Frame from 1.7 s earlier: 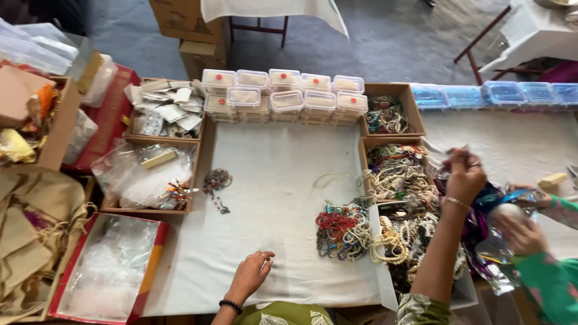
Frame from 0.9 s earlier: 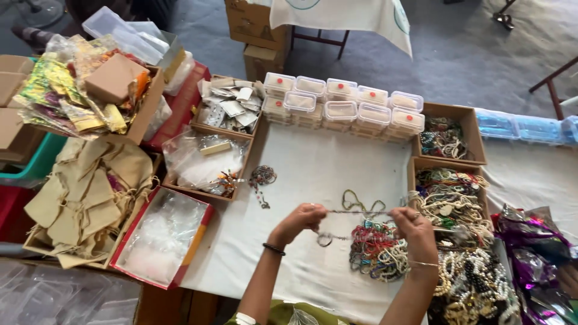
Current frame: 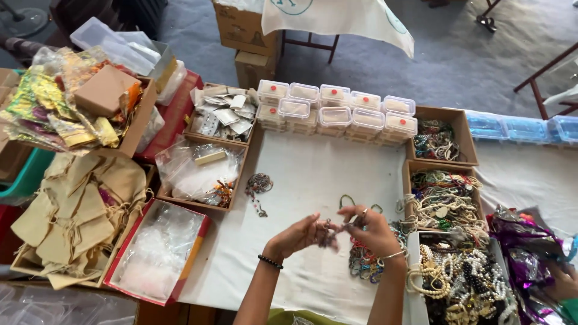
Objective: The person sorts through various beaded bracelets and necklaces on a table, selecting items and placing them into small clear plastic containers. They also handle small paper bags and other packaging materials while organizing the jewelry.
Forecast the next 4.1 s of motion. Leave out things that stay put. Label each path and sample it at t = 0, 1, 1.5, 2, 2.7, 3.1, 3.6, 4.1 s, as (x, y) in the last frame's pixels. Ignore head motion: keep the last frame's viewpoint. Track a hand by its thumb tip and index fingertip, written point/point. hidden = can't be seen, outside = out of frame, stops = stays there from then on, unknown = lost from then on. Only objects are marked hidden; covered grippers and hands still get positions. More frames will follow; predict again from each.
purple-grey bead necklace: (329, 233) (319, 238) (316, 231) (303, 232) (367, 244) (376, 239) hidden hidden
green bead necklace: (354, 202) (354, 202) (354, 202) (354, 202) (354, 202) (354, 202) (381, 200) (384, 197)
small clear zip bag: hidden hidden hidden hidden hidden (179, 234) (205, 214) (309, 220)
left hand: (319, 211)/(341, 230) (308, 230)/(313, 247) (324, 239)/(323, 238) (312, 256)/(307, 247) (193, 232)/(192, 229) (181, 243)/(178, 230) (208, 220)/(205, 211) (325, 233)/(315, 218)
right hand: (344, 228)/(339, 213) (334, 216)/(333, 207) (325, 226)/(326, 220) (304, 225)/(294, 224) (368, 228)/(360, 223) (376, 235)/(376, 233) (384, 220)/(383, 213) (369, 201)/(368, 202)

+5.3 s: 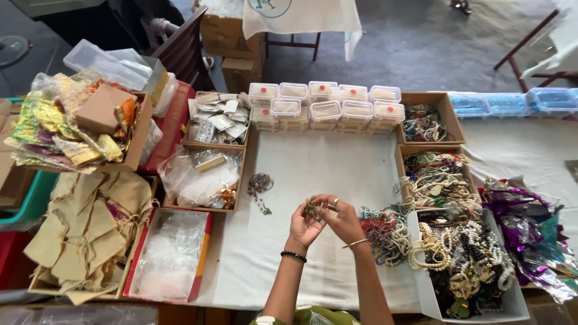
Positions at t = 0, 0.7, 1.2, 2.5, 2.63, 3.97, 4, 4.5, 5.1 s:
green bead necklace: (312, 209) (348, 222) (338, 223) (335, 222) (338, 222) (335, 222) (335, 222) (337, 200) (322, 220)
small clear zip bag: hidden (302, 229) (315, 222) (317, 221) (319, 221) (328, 225) (328, 225) (324, 211) (322, 222)
left hand: (307, 201)/(314, 196) (299, 234)/(303, 223) (310, 221)/(310, 217) (320, 220)/(317, 220) (318, 220)/(317, 220) (337, 244)/(330, 217) (337, 243)/(330, 216) (338, 225)/(324, 207) (337, 224)/(322, 209)
right hand: (320, 206)/(317, 200) (359, 216)/(354, 206) (327, 216)/(328, 218) (319, 220)/(323, 221) (321, 220)/(325, 221) (333, 224)/(332, 218) (333, 224)/(332, 218) (342, 191)/(333, 187) (340, 196)/(325, 192)

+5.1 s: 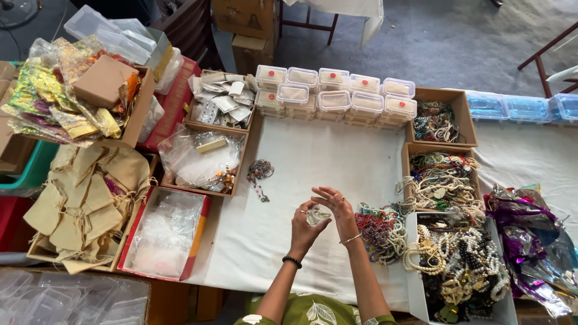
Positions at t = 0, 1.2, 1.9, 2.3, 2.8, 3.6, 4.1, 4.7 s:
green bead necklace: (315, 217) (319, 227) (319, 224) (312, 224) (302, 216) (250, 223) stops
small clear zip bag: (316, 217) (319, 221) (320, 218) (313, 218) (302, 215) (250, 223) stops
left hand: (331, 221)/(317, 204) (316, 218)/(317, 209) (310, 209)/(314, 211) (305, 216)/(299, 212) (293, 212)/(291, 208) (241, 213)/(239, 212) (198, 183)/(202, 173) (189, 220)/(177, 206)
right hand: (337, 194)/(322, 188) (324, 218)/(322, 208) (328, 215)/(332, 211) (321, 220)/(323, 212) (310, 214)/(312, 209) (317, 217)/(319, 213) (318, 218)/(318, 216) (324, 220)/(322, 217)

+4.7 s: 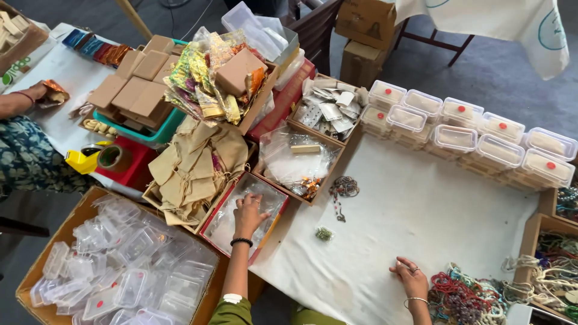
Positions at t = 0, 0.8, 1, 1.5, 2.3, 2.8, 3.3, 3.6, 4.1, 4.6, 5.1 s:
small clear zip bag: hidden (250, 192) (257, 208) (291, 229) (351, 266) (365, 274) (369, 265) (377, 252) (370, 254) stops
left hand: (267, 213)/(261, 196) (246, 193)/(248, 194) (249, 201)/(251, 203) unknown
right hand: (398, 262)/(396, 257) (399, 265)/(397, 260) (400, 268)/(397, 263) (402, 280)/(403, 274) (567, 314)/(573, 320) (556, 299)/(564, 308) outside outside outside (528, 254)/(536, 252) (532, 253)/(527, 244)

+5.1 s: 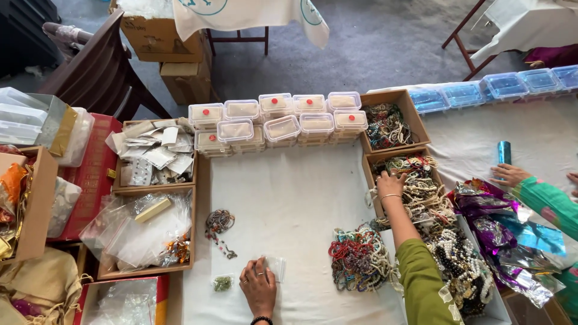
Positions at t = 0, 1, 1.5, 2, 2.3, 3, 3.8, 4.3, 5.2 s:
red bead string: hidden hidden hidden hidden (393, 195) (302, 242) (290, 240) (292, 252) (284, 264)
left hand: (268, 271)/(262, 258) (267, 271)/(261, 259) (269, 271)/(263, 259) (271, 270)/(263, 256) (283, 256)/(272, 240) (296, 247)/(304, 234) (284, 249)/(294, 236) (292, 257)/(298, 256) (275, 258)/(280, 261)
right hand: (383, 183)/(377, 178) (372, 180)/(375, 167) (384, 178)/(381, 163) (405, 176)/(410, 166) (391, 191)/(389, 188) (309, 252)/(306, 243) (310, 252)/(307, 251) (298, 249)/(299, 245) (287, 263)/(287, 250)

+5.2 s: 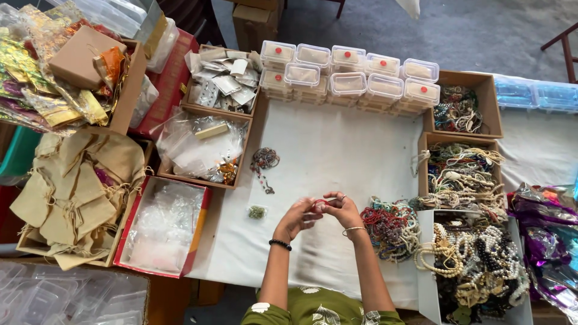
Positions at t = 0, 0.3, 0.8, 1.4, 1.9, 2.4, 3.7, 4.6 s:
small clear zip bag: (307, 209) (309, 210) (309, 211) (321, 204) (320, 199) (330, 206) (331, 199) (333, 199)
red bead string: (319, 207) (340, 200) (338, 215) (334, 211) (336, 207) (341, 206) (335, 201) (328, 202)
left hand: (313, 199)/(315, 204) (319, 216)/(312, 214) (314, 219)/(309, 213) (325, 211)/(323, 211) (324, 209)/(321, 209) (331, 221)/(333, 198) (341, 214)/(332, 188) (334, 199)/(333, 196)
right hand: (323, 206)/(324, 196) (337, 203)/(334, 196) (337, 210)/(335, 207) (326, 211)/(330, 208) (328, 208)/(332, 204) (330, 206)/(336, 214) (342, 200)/(339, 192) (339, 198)/(339, 192)

